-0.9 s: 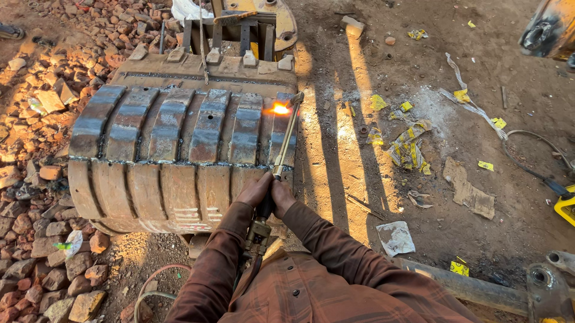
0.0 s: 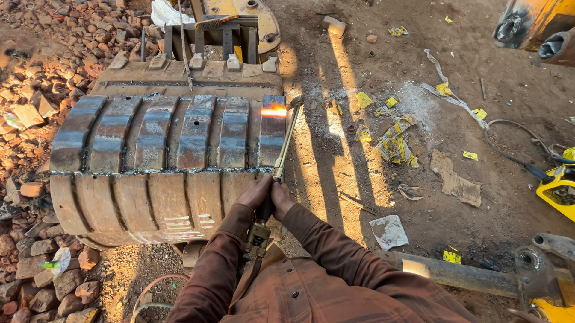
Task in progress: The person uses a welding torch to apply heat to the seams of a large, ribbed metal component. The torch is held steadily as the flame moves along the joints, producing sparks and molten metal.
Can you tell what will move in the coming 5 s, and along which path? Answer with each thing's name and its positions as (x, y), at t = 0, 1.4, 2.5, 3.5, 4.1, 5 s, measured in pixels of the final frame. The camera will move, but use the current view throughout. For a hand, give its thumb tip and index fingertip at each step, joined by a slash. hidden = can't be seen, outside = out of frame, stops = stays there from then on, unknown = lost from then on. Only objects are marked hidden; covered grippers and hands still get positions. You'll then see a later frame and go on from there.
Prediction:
brass gas welding torch: (278, 174) (275, 177) (271, 178) (263, 177) (262, 174) (276, 173)
left hand: (269, 174)/(273, 187) (266, 179)/(270, 192) (262, 180)/(265, 195) (254, 180)/(260, 192) (253, 176)/(255, 189) (267, 174)/(271, 188)
right hand: (272, 183)/(261, 187) (269, 188)/(259, 192) (264, 189)/(253, 192) (257, 187)/(248, 193) (258, 184)/(247, 191) (269, 183)/(258, 187)

